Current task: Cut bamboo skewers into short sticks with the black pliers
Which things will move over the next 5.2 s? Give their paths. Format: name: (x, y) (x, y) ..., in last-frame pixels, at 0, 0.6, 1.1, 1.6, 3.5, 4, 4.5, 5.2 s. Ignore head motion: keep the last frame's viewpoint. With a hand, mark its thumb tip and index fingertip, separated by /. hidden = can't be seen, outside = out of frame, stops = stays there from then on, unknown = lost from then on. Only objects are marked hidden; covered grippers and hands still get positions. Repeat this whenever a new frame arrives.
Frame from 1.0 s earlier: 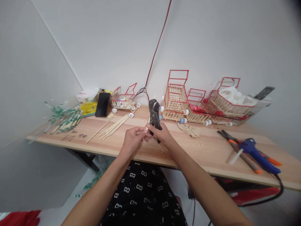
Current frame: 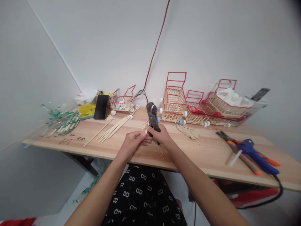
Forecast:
black pliers: (153, 119) (156, 128) (152, 133) (151, 135) hidden hidden hidden (165, 118)
bamboo skewer: (146, 130) (138, 109) (148, 116) (148, 119) hidden (142, 127) (140, 124) (157, 127)
left hand: (148, 134)/(150, 137) (137, 130)/(137, 136) (143, 136)/(143, 142) (139, 139)/(139, 147) (144, 125)/(144, 129) (137, 136)/(138, 137) (131, 133)/(132, 136) (157, 136)/(159, 137)
right hand: (146, 127)/(149, 132) (154, 135)/(157, 140) (152, 138)/(154, 146) (149, 140)/(158, 151) unknown

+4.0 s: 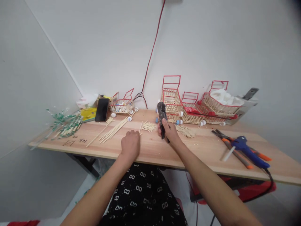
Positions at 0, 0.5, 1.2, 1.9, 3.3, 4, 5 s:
black pliers: hidden hidden (161, 118) (158, 122) (138, 137) (134, 140) (141, 147)
bamboo skewer: (141, 127) (139, 124) (154, 127) (140, 114) (136, 128) (129, 133) (130, 139)
left hand: (136, 136)/(137, 137) (131, 134)/(131, 136) (154, 134)/(157, 136) (138, 128)/(140, 129) (126, 144)/(129, 145) (122, 147)/(125, 148) (141, 123)/(142, 126)

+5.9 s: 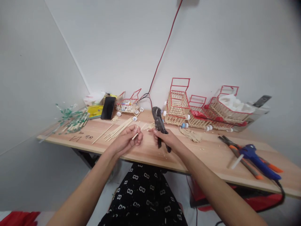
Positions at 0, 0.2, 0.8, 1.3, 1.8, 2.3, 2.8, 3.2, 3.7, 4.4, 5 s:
black pliers: (160, 125) (161, 120) (164, 120) (164, 119) (163, 120) (160, 130) (151, 134) (148, 135) (145, 135) (142, 136) (139, 137)
bamboo skewer: (137, 134) (146, 136) (150, 137) (151, 137) (151, 136) (140, 124) (141, 125) (140, 127) (139, 131) (138, 132) (133, 135)
left hand: (140, 129)/(138, 133) (148, 133)/(148, 136) (145, 138)/(148, 138) (148, 141)/(151, 143) (149, 142)/(150, 144) (138, 131)/(139, 134) (137, 133)/(139, 139) (135, 135)/(137, 142) (131, 138)/(135, 141) (129, 142)/(132, 140) (126, 141)/(129, 143)
right hand: (152, 132)/(151, 134) (151, 127)/(151, 129) (155, 127)/(156, 131) (155, 126)/(157, 131) (154, 126)/(155, 132) (157, 135)/(157, 140) (150, 135)/(150, 145) (146, 135)/(149, 147) (144, 138)/(150, 150) (141, 140)/(150, 151) (136, 138)/(147, 149)

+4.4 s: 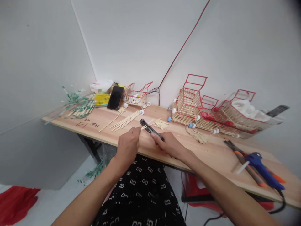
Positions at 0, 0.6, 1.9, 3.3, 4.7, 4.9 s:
black pliers: (151, 130) (147, 131) (146, 133) (181, 115) (179, 115) (177, 116)
bamboo skewer: (147, 126) (141, 129) (138, 130) hidden (164, 125) (165, 127)
left hand: (137, 134)/(140, 133) (134, 134)/(135, 136) (134, 133)/(135, 136) (156, 119)/(156, 120) (165, 130)/(162, 130) (167, 132)/(162, 131)
right hand: (150, 134)/(158, 146) (144, 131)/(154, 144) (145, 133)/(157, 145) (180, 116)/(171, 122) (170, 120)/(167, 124) (169, 122)/(168, 126)

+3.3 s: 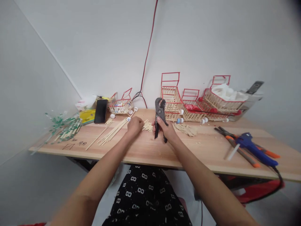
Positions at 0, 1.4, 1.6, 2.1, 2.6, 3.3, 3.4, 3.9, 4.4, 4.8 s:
black pliers: (160, 115) (158, 116) (157, 117) (156, 117) (155, 119) (151, 126) (150, 127) (148, 130) (148, 128) (153, 120)
bamboo skewer: hidden (146, 128) (147, 131) (147, 132) (147, 132) (151, 135) (149, 136) (151, 140) (148, 132) (144, 130)
short bamboo stick: hidden hidden hidden hidden (148, 131) (153, 139) (152, 141) (152, 143) (148, 133) (148, 133)
left hand: (142, 123)/(143, 125) (147, 134)/(145, 134) (149, 135)/(146, 135) (146, 133)/(146, 134) (147, 133)/(148, 129) (146, 135)/(150, 134) (145, 137)/(149, 136) (147, 141)/(151, 138) (145, 134)/(147, 134) (145, 133)/(145, 134)
right hand: (158, 117)/(153, 124) (150, 123)/(150, 127) (149, 124)/(151, 128) (149, 125)/(151, 129) (148, 126)/(150, 130) (146, 131)/(147, 135) (147, 133)/(147, 136) (146, 129)/(145, 135) (147, 127)/(145, 136) (145, 128)/(146, 130)

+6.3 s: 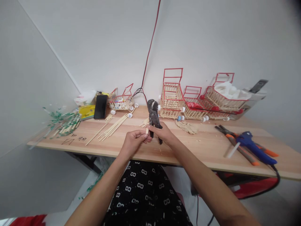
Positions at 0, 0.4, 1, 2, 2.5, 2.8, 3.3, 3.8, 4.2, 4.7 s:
black pliers: (154, 117) (154, 116) (152, 117) (153, 117) (150, 118) (148, 119) (141, 132) (133, 131) (131, 134) (126, 140)
bamboo skewer: (146, 131) (146, 131) (145, 132) (146, 131) (144, 128) (143, 128) (126, 130) (120, 132) (119, 136) (114, 142)
short bamboo stick: (148, 131) (147, 131) (147, 132) (147, 131) (140, 131) (134, 131) (125, 131) (120, 134) (119, 137) (114, 144)
left hand: (149, 135)/(150, 135) (150, 134)/(150, 135) (145, 132)/(148, 136) (148, 134)/(148, 135) (147, 132)/(144, 132) (145, 133)/(143, 132) (126, 135)/(125, 134) (122, 137)/(122, 135) (121, 140)/(121, 138) (115, 147)/(116, 145)
right hand: (146, 126)/(150, 130) (146, 126)/(150, 131) (146, 126)/(150, 130) (145, 126)/(149, 130) (145, 128)/(146, 130) (143, 129)/(144, 130) (139, 139)/(147, 146) (131, 140)/(142, 145) (130, 142)/(144, 146) (124, 148)/(139, 150)

